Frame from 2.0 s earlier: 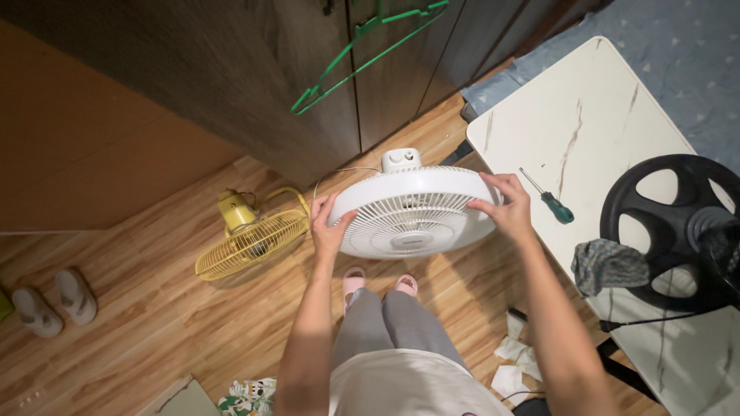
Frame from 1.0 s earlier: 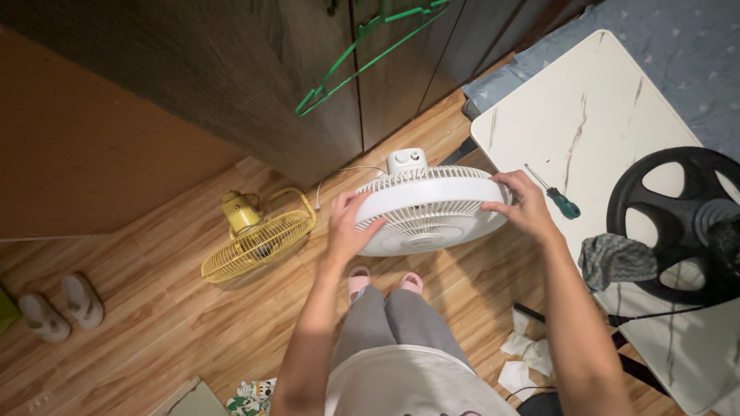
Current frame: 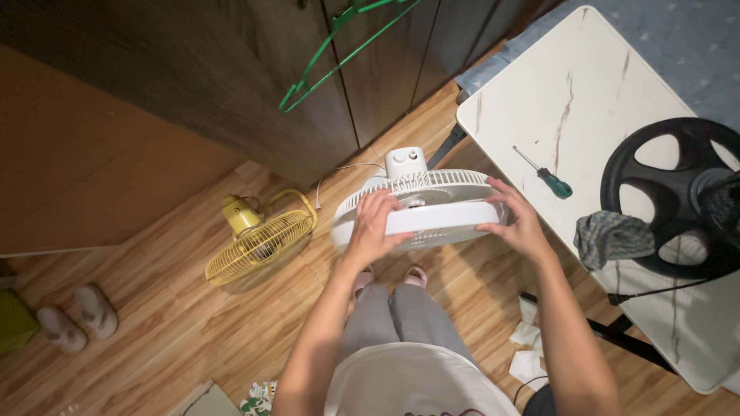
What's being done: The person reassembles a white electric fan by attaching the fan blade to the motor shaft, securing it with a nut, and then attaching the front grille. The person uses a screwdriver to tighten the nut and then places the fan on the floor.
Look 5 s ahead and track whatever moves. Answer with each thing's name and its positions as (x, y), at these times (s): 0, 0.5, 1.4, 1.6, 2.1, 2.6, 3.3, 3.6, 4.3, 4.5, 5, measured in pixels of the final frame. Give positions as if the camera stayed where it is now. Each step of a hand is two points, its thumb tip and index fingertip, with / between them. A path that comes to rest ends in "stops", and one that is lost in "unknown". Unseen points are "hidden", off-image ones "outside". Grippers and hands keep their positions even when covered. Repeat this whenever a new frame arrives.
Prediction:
white pedestal fan: (413, 188) (427, 207) (427, 207) (427, 207) (427, 207) (427, 207) (427, 207) (427, 207) (457, 253) (468, 274) (492, 334)
white front fan grille: (422, 223) (431, 237) (431, 266) (433, 271) (434, 281) (441, 295) (467, 245) (475, 250) (477, 297) (493, 301) (513, 293)
left hand: (412, 236)/(399, 207) (431, 247)/(430, 230) (419, 278)/(415, 269) (423, 303)/(419, 289) (419, 340)/(410, 328) (429, 315)/(433, 303) (470, 229)/(471, 222) (480, 245)/(482, 233) (400, 252)/(425, 212) (417, 268)/(433, 224) (473, 325)/(445, 275)
right hand: (478, 228)/(487, 202) (482, 243)/(489, 216) (469, 289)/(468, 257) (457, 310)/(450, 288) (455, 341)/(448, 328) (460, 328)/(456, 303) (402, 286)/(474, 268) (413, 261)/(473, 271) (484, 330)/(526, 320) (500, 329)/(542, 317) (532, 319)/(555, 287)

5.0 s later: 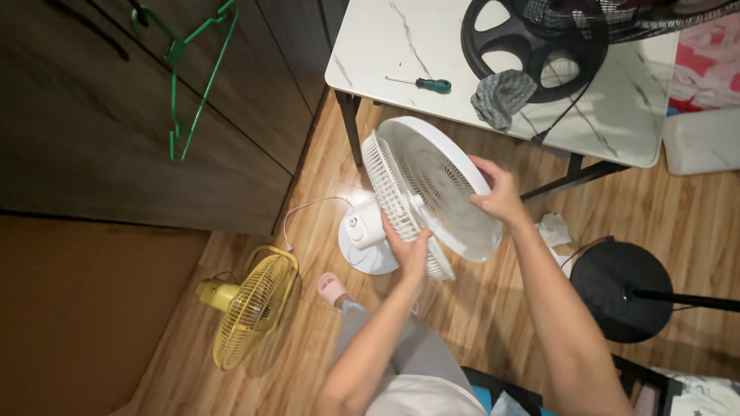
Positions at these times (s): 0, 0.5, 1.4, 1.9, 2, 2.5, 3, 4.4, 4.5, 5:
white pedestal fan: (393, 214) (412, 210) (417, 177) (440, 194) (435, 201) (445, 197) (428, 189) (445, 200) stops
white front fan grille: (442, 185) (449, 192) (464, 190) (461, 195) (458, 196) (474, 204) (469, 199) (468, 225) (467, 227) (467, 220)
left hand: (428, 232)/(383, 210) (466, 247)/(439, 198) (472, 206)/(460, 178) (428, 236)/(410, 197) (420, 245)/(401, 203) (424, 241)/(403, 196) (412, 227)/(386, 188) (417, 238)/(397, 200) (419, 237)/(398, 199) (412, 229)/(402, 194)
right hand: (470, 194)/(467, 156) (473, 203)/(467, 168) (482, 211)/(485, 184) (487, 208)/(487, 180) (484, 205)/(488, 178) (508, 214)/(514, 189) (501, 205)/(507, 181) (485, 237)/(493, 215) stops

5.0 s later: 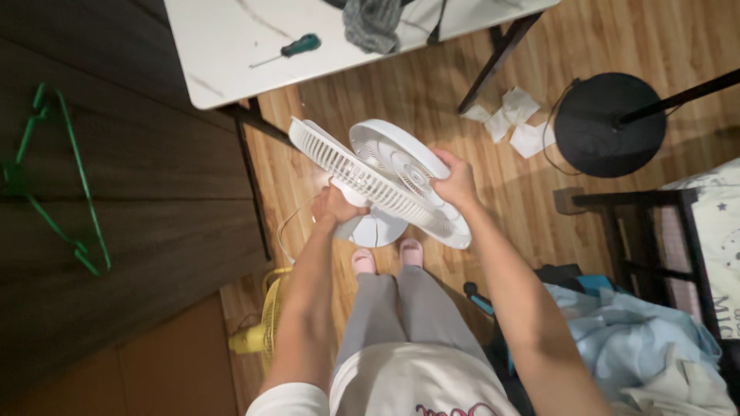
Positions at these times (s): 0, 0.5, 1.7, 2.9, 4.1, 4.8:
white pedestal fan: (364, 188) (329, 220) (329, 206) (318, 202) (303, 195) (303, 195)
white front fan grille: (413, 176) (376, 179) (363, 173) (329, 148) (311, 130) (319, 131)
left hand: (366, 215)/(341, 184) (352, 241)/(319, 229) (348, 234)/(316, 212) (312, 226)/(299, 224) (248, 130)/(247, 122) (268, 136)/(253, 108)
right hand: (435, 180)/(434, 154) (393, 174)/(390, 152) (380, 172)/(375, 150) (387, 159)/(369, 131) (347, 128)/(334, 100) (367, 122)/(361, 104)

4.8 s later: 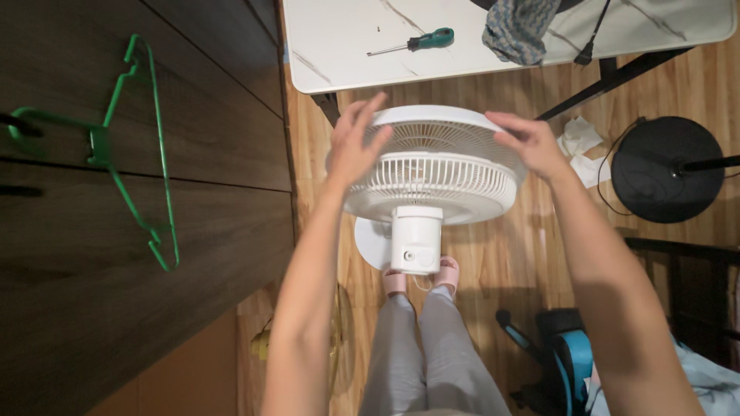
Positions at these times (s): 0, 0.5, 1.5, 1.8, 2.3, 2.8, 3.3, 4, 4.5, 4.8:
white front fan grille: (434, 136) (436, 134) (437, 123) (436, 119) (441, 117) (484, 118) (458, 59) outside outside outside
left hand: (393, 133)/(382, 100) (421, 163)/(421, 149) (425, 175)/(374, 142) (419, 183)/(357, 154) (438, 223)/(387, 190) (442, 236)/(397, 200) (442, 231)/(396, 197) (437, 220)/(386, 184) (434, 226)/(382, 188) (418, 243)/(376, 221)
right hand: (494, 137)/(489, 117) (500, 140)/(496, 119) (510, 151)/(509, 130) (517, 153)/(517, 131) (527, 153)/(531, 131) (591, 116)/(596, 93) unknown

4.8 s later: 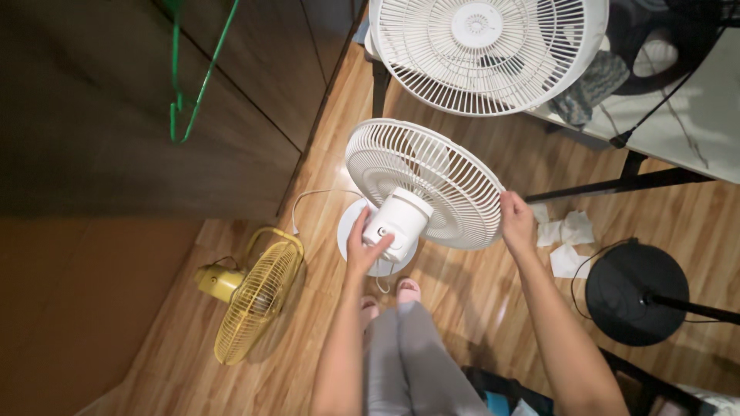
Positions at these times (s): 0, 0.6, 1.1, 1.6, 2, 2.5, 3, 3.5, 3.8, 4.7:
white pedestal fan: (410, 202) (407, 195) (407, 190) (412, 174) (405, 179) (383, 211) (386, 216) (413, 190) (412, 175) (378, 160)
left hand: (396, 238)/(367, 206) (400, 244)/(360, 217) (391, 227)/(360, 195) (376, 223)/(347, 190) (390, 227)/(348, 197) (388, 246)/(357, 210) (393, 247)/(366, 214) (390, 239)/(340, 209) (384, 222)/(345, 193) (321, 162)/(334, 134)
right hand: (504, 193)/(495, 202) (504, 188)/(496, 189) (510, 190)/(504, 186) (425, 179)/(416, 172) (414, 183)/(396, 160) (394, 217)/(363, 203) (396, 218)/(376, 205) (405, 199)/(389, 182) (399, 195)/(385, 184) (379, 197)/(372, 186)

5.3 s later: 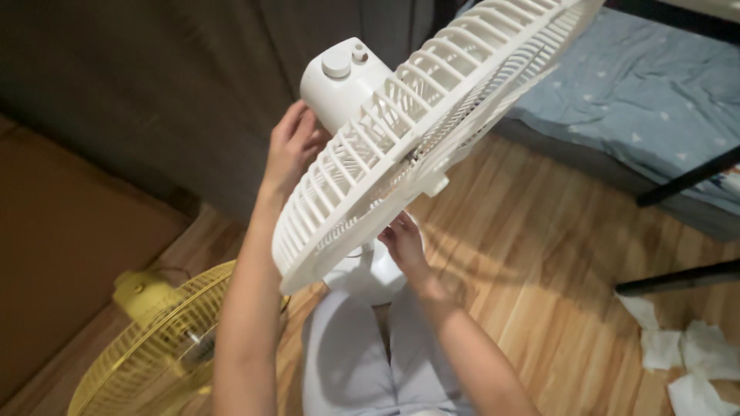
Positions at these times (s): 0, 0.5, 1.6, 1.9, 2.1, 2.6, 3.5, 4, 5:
white pedestal fan: (393, 133) (419, 141) (415, 140) (423, 131) (424, 138) (422, 133) (396, 124) (391, 119) (385, 122)
white front fan grille: outside outside outside outside outside outside outside (704, 282) (542, 286)
left hand: (312, 115)/(317, 100) (366, 86)/(374, 74) (385, 220)/(390, 214) (386, 211)/(391, 202) (385, 210)/(388, 202) (381, 207)/(386, 202) (380, 202)/(378, 194) (372, 193)/(374, 187) (374, 202)/(382, 197)
right hand: (391, 217)/(387, 210) (396, 222)/(393, 213) (428, 220)/(431, 208) (686, 115)/(685, 114) outside outside (677, 355)/(680, 356) outside outside/(626, 408)

